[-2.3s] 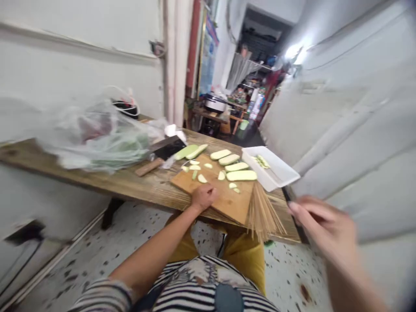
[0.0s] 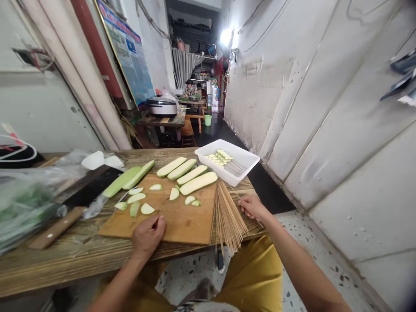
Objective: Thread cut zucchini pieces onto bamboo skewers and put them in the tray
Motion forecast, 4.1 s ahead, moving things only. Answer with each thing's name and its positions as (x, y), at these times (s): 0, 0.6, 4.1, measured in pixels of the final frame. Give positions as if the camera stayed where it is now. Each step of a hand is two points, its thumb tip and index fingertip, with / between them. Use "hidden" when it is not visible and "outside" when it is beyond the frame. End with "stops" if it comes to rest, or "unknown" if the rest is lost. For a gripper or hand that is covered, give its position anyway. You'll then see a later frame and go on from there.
half-moon zucchini slice: (148, 209) (148, 209) (181, 213)
left hand: (161, 217)/(159, 228) (162, 218)/(160, 229) (184, 211)/(187, 189)

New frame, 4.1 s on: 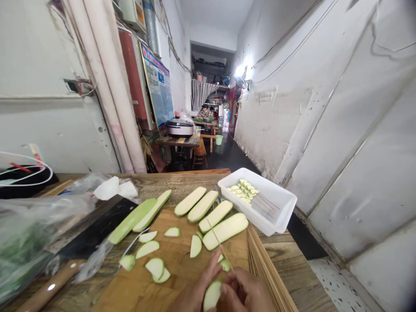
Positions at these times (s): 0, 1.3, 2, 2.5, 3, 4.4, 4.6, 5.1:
bamboo skewer: hidden (206, 299) (209, 287) (210, 284) (212, 283) (212, 270) stops
half-moon zucchini slice: (212, 296) (190, 250) (191, 251) (193, 250) (196, 248) (203, 240) (204, 241) (205, 243)
left hand: (221, 304)/(217, 248) (188, 246)/(192, 240) (189, 245)/(195, 238) (190, 244)/(196, 236) (193, 244)/(199, 236) (200, 235)/(206, 230) stops

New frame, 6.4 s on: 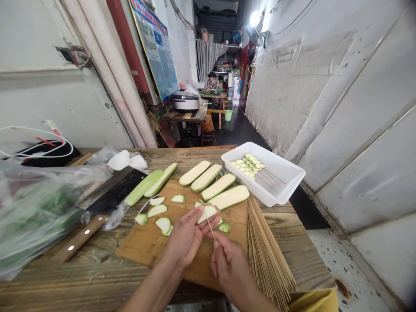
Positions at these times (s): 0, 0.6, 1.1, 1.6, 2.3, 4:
bamboo skewer: (212, 233) (212, 234) (211, 235) (203, 234) (202, 239) (214, 218)
half-moon zucchini slice: (207, 213) (207, 217) (207, 219) (200, 218) (201, 221) (226, 240)
left hand: (204, 209)/(209, 206) (204, 212)/(210, 210) (205, 215)/(209, 211) (195, 208)/(206, 206) (200, 210)/(208, 212) (191, 223)/(204, 214)
right hand: (211, 241)/(201, 246) (210, 242)/(202, 253) (208, 242)/(204, 255) (204, 240)/(196, 253) (200, 244)/(188, 259) (227, 253)/(224, 261)

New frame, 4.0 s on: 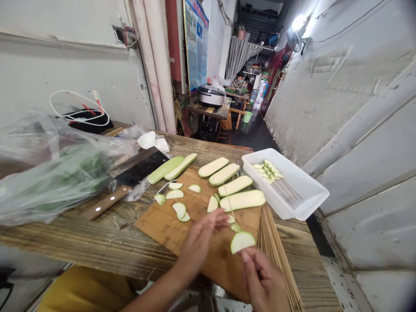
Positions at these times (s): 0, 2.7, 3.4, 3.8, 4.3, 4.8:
bamboo skewer: (233, 217) hidden (215, 240) (230, 254) (232, 258) (233, 258)
half-moon zucchini slice: (242, 242) hidden (227, 263) (234, 267) (236, 272) (237, 276)
half-moon zucchini slice: (179, 209) (197, 206) (202, 206) (217, 205) stops
left hand: (212, 216)/(222, 210) (198, 201)/(201, 198) (200, 201)/(205, 198) (217, 201)/(220, 199) (219, 199)/(222, 197) (220, 198)/(222, 197)

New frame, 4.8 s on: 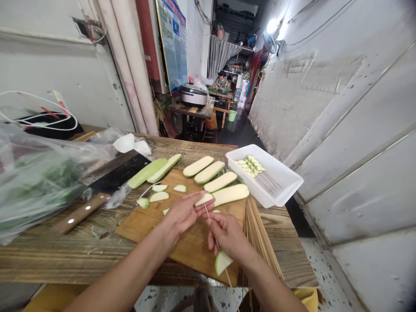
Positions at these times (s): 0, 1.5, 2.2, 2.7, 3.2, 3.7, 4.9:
bamboo skewer: (218, 247) (221, 249) (219, 247) (222, 250) (199, 248) (192, 250) (200, 254)
half-moon zucchini slice: (223, 262) (225, 264) (223, 265) (226, 263) (205, 269) (199, 274) (205, 271)
half-moon zucchini slice: (204, 199) (206, 200) (204, 200) (148, 185) (157, 202) (174, 208) (182, 209)
left hand: (205, 195)/(206, 193) (208, 195)/(209, 194) (205, 195)/(207, 193) (148, 180)/(149, 176) (155, 200)/(160, 195) (173, 205)/(177, 201) (181, 203)/(186, 201)
right hand: (204, 220)/(196, 224) (208, 219)/(211, 233) (207, 221)/(209, 235) (211, 219)/(208, 231) (187, 226)/(182, 240) (182, 230)/(184, 247) (190, 226)/(189, 246)

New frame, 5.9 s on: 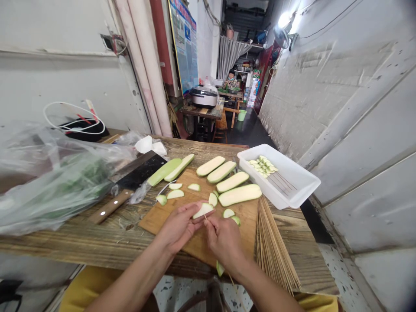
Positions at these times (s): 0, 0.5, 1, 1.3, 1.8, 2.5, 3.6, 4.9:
bamboo skewer: (218, 251) (218, 252) (219, 247) (218, 240) (220, 237) (225, 237) (237, 215) (239, 222)
half-moon zucchini slice: (220, 268) (219, 268) (218, 246) (222, 245) (229, 253) (232, 252) (246, 237) (246, 240)
half-moon zucchini slice: (203, 210) (205, 212) (198, 208) (202, 205) (209, 209) (219, 217) (240, 222) (241, 227)
left hand: (202, 206)/(207, 202) (205, 208)/(211, 204) (195, 203)/(199, 200) (199, 201)/(204, 198) (206, 204)/(212, 202) (218, 211)/(222, 210) (225, 220)/(225, 213) (189, 213)/(188, 208)
right hand: (208, 221)/(203, 230) (209, 221)/(204, 229) (223, 230)/(223, 216) (226, 262)/(216, 276) (231, 265)/(223, 282) (235, 269)/(223, 273) (254, 249)/(249, 259) (250, 251)/(242, 268)

